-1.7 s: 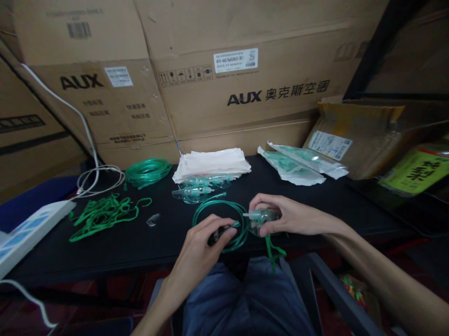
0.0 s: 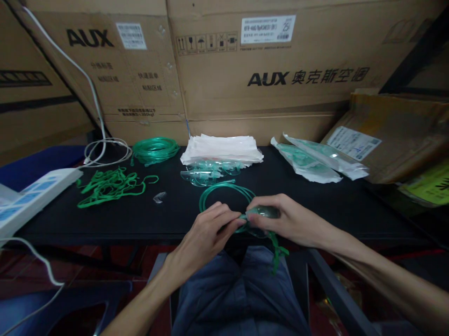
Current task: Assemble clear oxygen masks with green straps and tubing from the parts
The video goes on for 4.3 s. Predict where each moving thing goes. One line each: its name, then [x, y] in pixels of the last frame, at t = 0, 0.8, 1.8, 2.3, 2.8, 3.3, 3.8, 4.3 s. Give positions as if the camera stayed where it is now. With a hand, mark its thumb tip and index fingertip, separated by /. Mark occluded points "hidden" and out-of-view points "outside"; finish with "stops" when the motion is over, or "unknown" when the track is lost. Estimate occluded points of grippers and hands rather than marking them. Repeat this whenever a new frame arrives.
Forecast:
clear oxygen mask with green strap: [262, 217] [260, 210] [264, 203] [268, 196] [264, 192] [263, 186] [287, 187] [302, 186]
coiled green tubing: [227, 206] [229, 211] [237, 220] [242, 220] [242, 226] [248, 225] [256, 220] [268, 211]
left hand: [240, 222]/[242, 225] [234, 217]/[232, 212] [218, 204]/[220, 199] [228, 196]/[231, 192] [232, 196]/[241, 194] [236, 191]/[247, 187] [252, 184]/[261, 182] [276, 161]/[267, 158]
right hand: [246, 218]/[250, 227] [249, 218]/[243, 216] [260, 213]/[268, 212] [262, 208]/[270, 172] [261, 212]/[253, 183] [258, 207]/[251, 197] [273, 192]/[264, 192] [279, 192]/[277, 193]

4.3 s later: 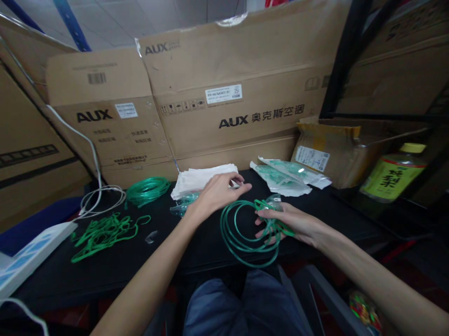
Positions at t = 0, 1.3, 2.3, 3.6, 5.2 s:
clear oxygen mask with green strap: [273, 205] [281, 209] [292, 185] [283, 184] [268, 188]
coiled green tubing: [250, 233] [253, 234] [262, 193] [251, 184] [240, 174]
white and clear packaging pouch: [205, 178] [205, 178] [201, 180] [227, 156] [220, 164]
left hand: [248, 187]/[243, 185] [242, 176]/[238, 171] [228, 174]/[228, 177] [255, 185]/[256, 178] [255, 182]/[261, 170]
right hand: [255, 214]/[256, 214] [266, 214]/[260, 212] [278, 188]/[274, 186] [269, 177]/[264, 177] [261, 184]/[259, 178]

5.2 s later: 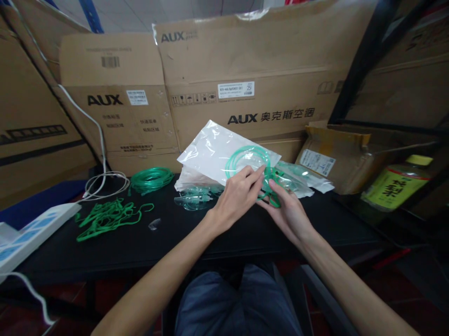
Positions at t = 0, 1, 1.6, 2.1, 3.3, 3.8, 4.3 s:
clear oxygen mask with green strap: [275, 185] [284, 175] [268, 183] [262, 183] [253, 181] [267, 182] [279, 182]
coiled green tubing: [248, 170] [254, 164] [243, 179] [240, 170] [237, 167] [254, 171] [268, 175]
white and clear packaging pouch: [228, 159] [273, 177] [259, 188] [258, 180] [245, 179] [260, 180] [273, 181]
left hand: [262, 178]/[268, 167] [295, 212]/[279, 188] [264, 186]/[268, 183] [270, 185]/[265, 181] [250, 184]/[246, 173] unknown
right hand: [268, 181]/[266, 175] [273, 165]/[266, 163] [267, 178]/[266, 187] [264, 194]/[268, 195] [289, 184]/[285, 184] [289, 179]/[294, 175] [284, 189]/[284, 174]

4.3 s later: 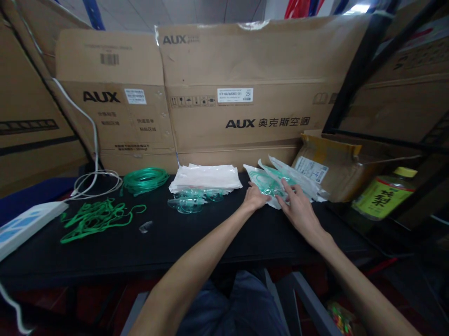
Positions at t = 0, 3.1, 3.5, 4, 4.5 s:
clear oxygen mask without strap: hidden [214, 192] [212, 196] [226, 202] [233, 229]
right hand: [278, 195]/[280, 181] [216, 198]/[211, 188] [216, 200]/[212, 194] [217, 200]/[218, 193] [227, 225]/[224, 227]

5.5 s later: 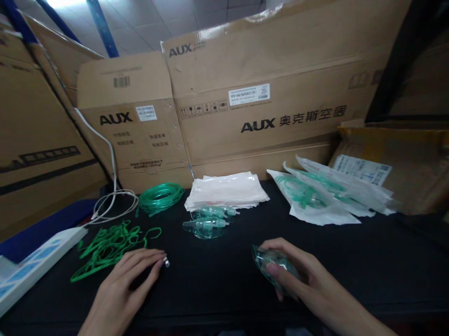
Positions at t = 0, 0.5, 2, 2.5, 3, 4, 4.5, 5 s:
clear oxygen mask without strap: [275, 266] [275, 267] [256, 278] [256, 279] [253, 278] [254, 280] [252, 278] [250, 281]
small metal nose clip: [166, 261] [194, 272] hidden hidden [232, 281] [233, 284] [233, 281] [229, 283]
left hand: [162, 268]/[165, 258] [195, 263]/[196, 260] unknown
right hand: [264, 262]/[257, 260] [264, 264]/[256, 257] [250, 290]/[243, 273] [248, 293]/[241, 273] [248, 292]/[239, 272] [249, 292]/[242, 280] [250, 291]/[240, 272] [250, 304]/[240, 270]

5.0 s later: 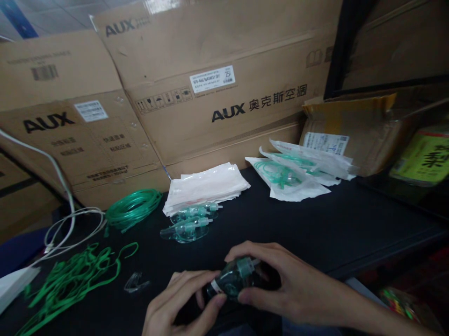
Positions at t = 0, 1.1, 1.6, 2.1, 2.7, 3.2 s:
clear oxygen mask without strap: [237, 278] [228, 246] [228, 250] [229, 258] [231, 258] [233, 256]
small metal nose clip: [215, 287] [215, 239] [217, 245] hidden hidden hidden
left hand: [219, 296]/[220, 276] [218, 244]/[219, 238] [222, 251]/[223, 246] [227, 257]/[221, 251] [221, 253]/[221, 252] [222, 256]/[225, 256]
right hand: [238, 305]/[225, 269] [231, 264]/[230, 248] [229, 260]/[229, 248] [228, 268]/[231, 260] [233, 262]/[232, 265] [233, 255]/[226, 263]

